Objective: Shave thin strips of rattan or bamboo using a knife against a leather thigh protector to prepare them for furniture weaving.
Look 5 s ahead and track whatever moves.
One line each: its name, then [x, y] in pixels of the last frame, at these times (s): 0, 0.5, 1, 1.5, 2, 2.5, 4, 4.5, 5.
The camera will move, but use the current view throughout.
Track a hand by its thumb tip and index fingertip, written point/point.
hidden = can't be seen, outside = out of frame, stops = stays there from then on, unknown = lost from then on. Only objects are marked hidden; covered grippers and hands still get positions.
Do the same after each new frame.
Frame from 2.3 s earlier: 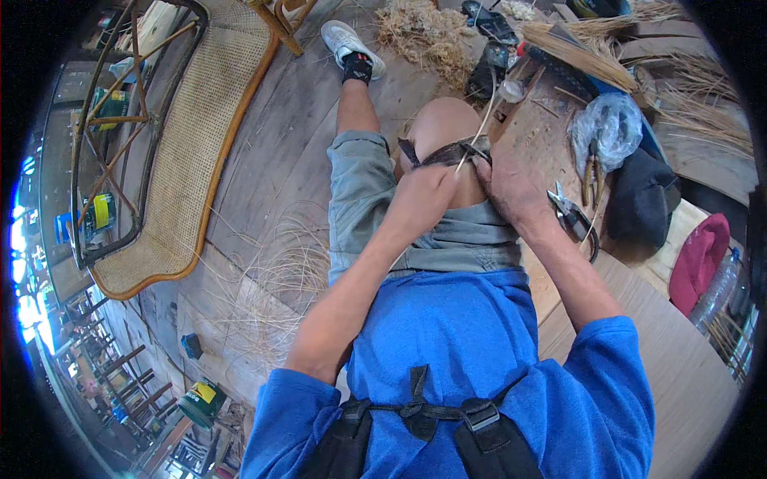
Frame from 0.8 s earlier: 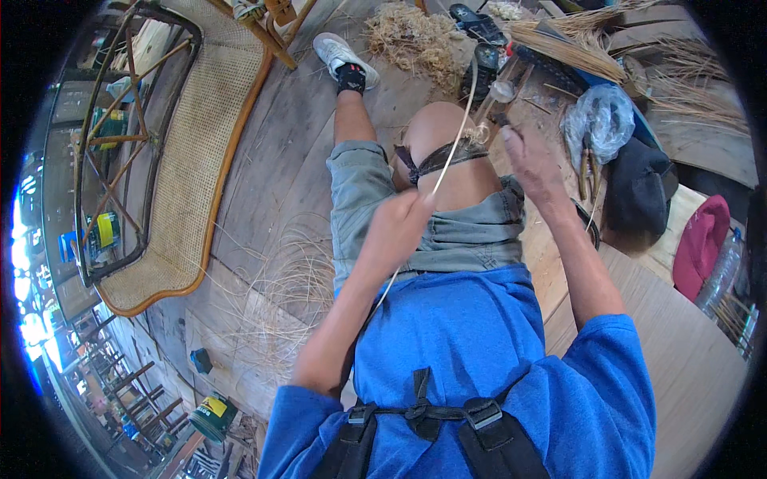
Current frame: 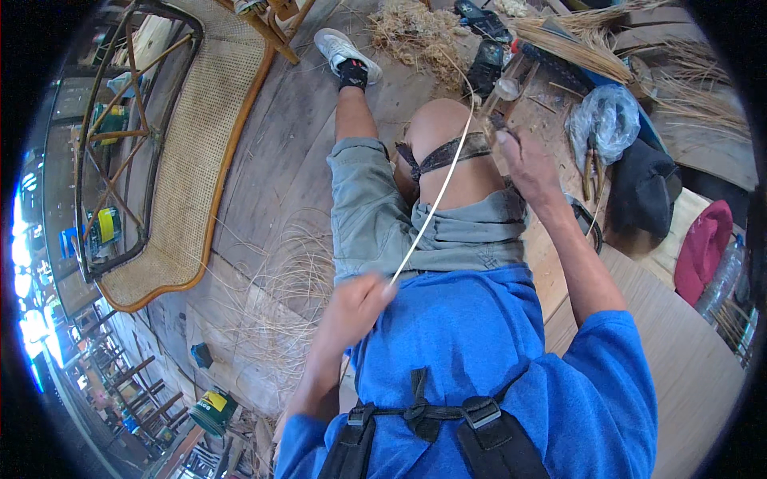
long thin rattan strip: [413, 245] [446, 183] [420, 219] [393, 231] [422, 203] [338, 263] [424, 151] [312, 145] [355, 204]
knife with dark-wrapped handle: [500, 125] [487, 144] [470, 153] [469, 150] [468, 151] [505, 139] [543, 133] [426, 193] [424, 159]
left hand: [391, 287]/[377, 300] [428, 212]/[415, 228] [402, 246]/[387, 262] [358, 237]/[353, 240] [408, 233]/[393, 248] [338, 305]/[351, 307] [358, 199]/[354, 195] [305, 162]/[348, 176] [322, 243]/[339, 244]
right hand: [498, 139]/[508, 142] [490, 150]/[502, 151] [471, 160]/[485, 159] [470, 158]/[484, 157] [470, 159]/[483, 158] [504, 151]/[505, 153] [545, 91]/[542, 98] [404, 123]/[400, 141] [400, 128]/[404, 132]

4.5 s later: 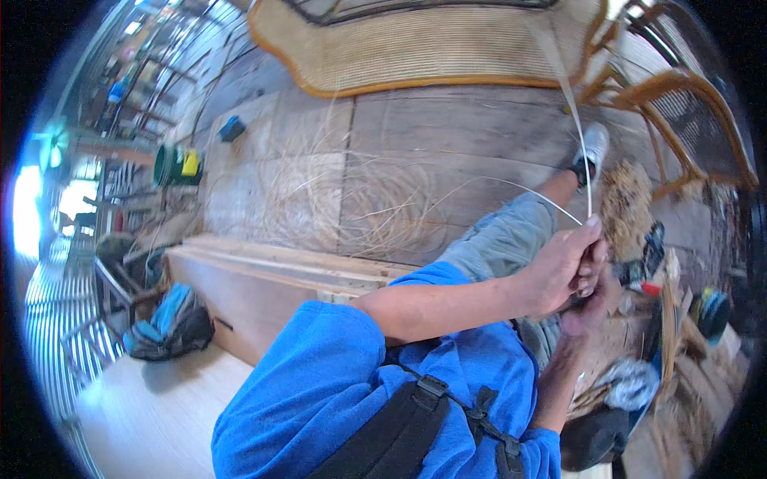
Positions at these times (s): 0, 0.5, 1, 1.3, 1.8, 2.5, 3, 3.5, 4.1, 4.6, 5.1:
long thin rattan strip: [588, 210] [537, 249] [557, 275] [562, 269] [589, 278] [580, 285] [526, 287] [560, 304] [559, 296] [562, 302] [565, 295]
knife with dark-wrapped handle: [573, 302] [586, 285] [589, 303] [683, 337] [574, 353] [544, 317] [609, 344] [561, 337] [562, 336] [551, 335] [553, 324]
left hand: [592, 221]/[596, 260] [491, 234]/[491, 246] [513, 267]/[511, 265] [476, 244]/[466, 250] [557, 282]/[552, 285] [525, 287]/[521, 291] [440, 276]/[435, 279] [511, 296]/[505, 301] [528, 295]/[516, 309] [526, 303]/[515, 315] [535, 295]/[531, 304]
right hand: [613, 266]/[601, 268] [601, 259]/[596, 262] [620, 273]/[614, 279] [710, 326]/[705, 335] [588, 326]/[583, 320] [550, 297]/[542, 290] [626, 317]/[616, 320] [563, 322]/[564, 293] [561, 320]/[565, 293] [551, 322]/[553, 296] [551, 324]/[550, 297]

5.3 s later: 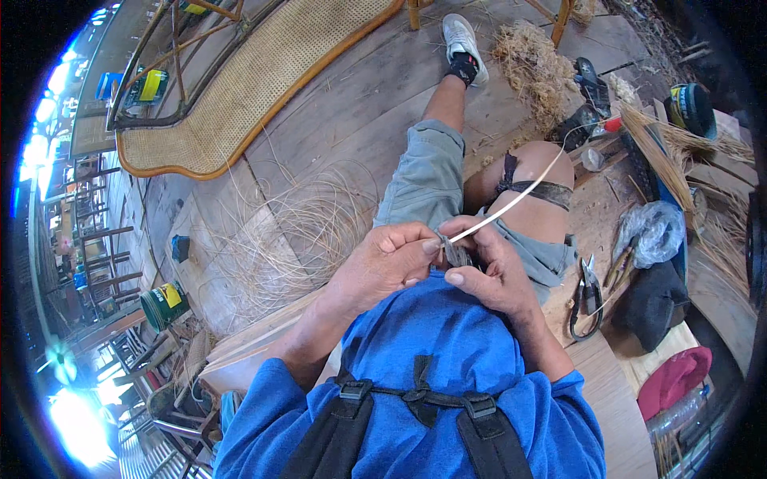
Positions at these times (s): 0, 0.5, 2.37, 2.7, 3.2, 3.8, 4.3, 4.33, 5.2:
long thin rattan strip: [477, 226] [468, 231] [468, 232] [467, 234] [485, 229] [490, 197] [504, 191] [506, 189] [471, 215]
knife with dark-wrapped handle: [457, 255] [474, 249] [471, 251] [472, 251] [472, 258] [530, 240] [470, 246] [472, 244] [502, 237]
left hand: [434, 241]/[442, 255] [429, 251]/[425, 273] [425, 252]/[425, 268] [427, 254]/[419, 275] [450, 244]/[448, 260] [434, 234]/[431, 236] [444, 227]/[443, 223] [443, 227]/[442, 224] [433, 249]/[425, 253]
right hand: [451, 272]/[444, 227] [473, 262]/[467, 223] [466, 273]/[455, 235] [470, 271]/[457, 238] [464, 265]/[456, 233] [513, 190]/[508, 183] [454, 224]/[453, 218] [462, 218]/[461, 210] [483, 209]/[479, 205]

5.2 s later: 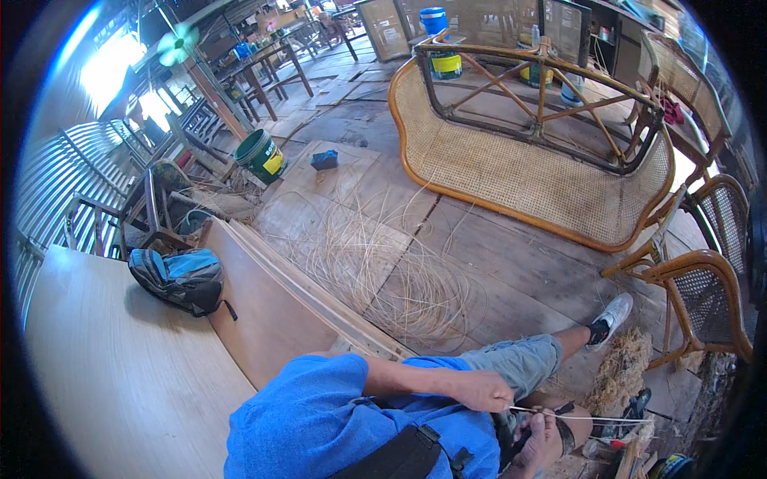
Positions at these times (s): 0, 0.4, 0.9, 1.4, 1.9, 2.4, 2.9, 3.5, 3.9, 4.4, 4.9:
long thin rattan strip: [533, 411] [494, 392] [543, 395] [544, 410] [543, 410] [536, 412] [534, 403] [544, 397] [560, 410] [561, 420] [565, 433]
knife with dark-wrapped handle: [527, 436] [542, 449] [544, 430] [547, 432] [549, 435] [557, 437] [565, 445] [546, 427] [587, 469] [586, 460] [562, 457]
left hand: [503, 406]/[493, 402] [446, 371]/[440, 365] [518, 397]/[514, 395] [518, 407]/[522, 406] [513, 407]/[516, 403] [499, 399]/[500, 395] [485, 374]/[486, 369] [531, 372]/[535, 363] [487, 342]/[484, 338] [541, 420]/[533, 422] [552, 429]/[536, 422]
right hand: [539, 414]/[536, 410] [563, 425]/[559, 425] [571, 403]/[568, 397] [576, 415]/[570, 417] [583, 421]/[583, 412] [587, 428]/[585, 425] [596, 437]/[595, 434] [577, 412]/[573, 411] [616, 460]/[613, 461] [588, 456]/[586, 459] [563, 457]/[549, 462]

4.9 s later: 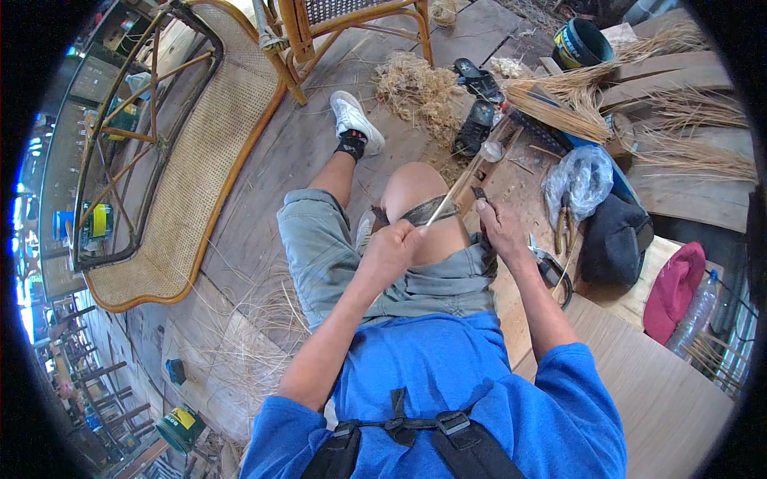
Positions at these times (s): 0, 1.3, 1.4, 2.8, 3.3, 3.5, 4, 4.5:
long thin rattan strip: [439, 210] [439, 202] [426, 226] [238, 297] hidden hidden hidden hidden
knife with dark-wrapped handle: [482, 201] [444, 212] [451, 211] [414, 228] [459, 196] [473, 201] [508, 241] [499, 209]
left hand: [424, 231]/[411, 248] [429, 223]/[412, 235] [418, 241]/[403, 253] [235, 336]/[233, 329] [195, 470]/[199, 470] [238, 398]/[237, 399] [328, 311]/[326, 313] [294, 199]/[313, 206]
right hand: [480, 203]/[485, 217] [447, 218]/[459, 218] [451, 218]/[462, 217] [397, 205]/[397, 194] [431, 171]/[435, 172] [434, 180]/[439, 178] [495, 223]/[497, 231] [493, 179]/[478, 178]

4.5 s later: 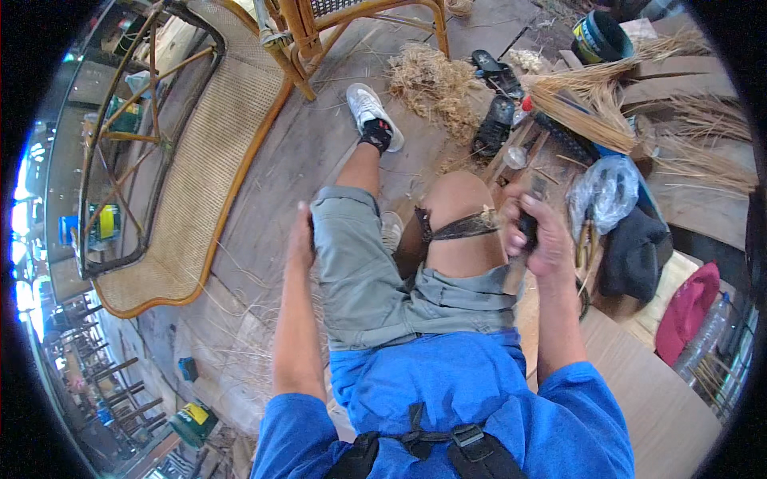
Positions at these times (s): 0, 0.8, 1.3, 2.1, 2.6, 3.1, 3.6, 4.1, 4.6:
knife with dark-wrapped handle: [526, 230] [378, 297] [362, 323] [357, 281] [377, 279] [384, 270] [370, 270] [376, 287] [361, 298]
left hand: [305, 205]/[325, 211] [307, 310]/[312, 323] [266, 320]/[280, 320] [288, 307]/[303, 313] [327, 299]/[327, 297] [343, 339]/[326, 322] [348, 336]/[344, 323] [345, 328]/[336, 318] [314, 362]/[294, 348]
right hand: [522, 198]/[505, 194] [374, 282]/[369, 277] [367, 327]/[358, 320] [348, 293]/[351, 273] [373, 291]/[375, 279] [379, 284]/[378, 272] [365, 282]/[364, 273] [375, 298]/[374, 289] [361, 316]/[356, 306]

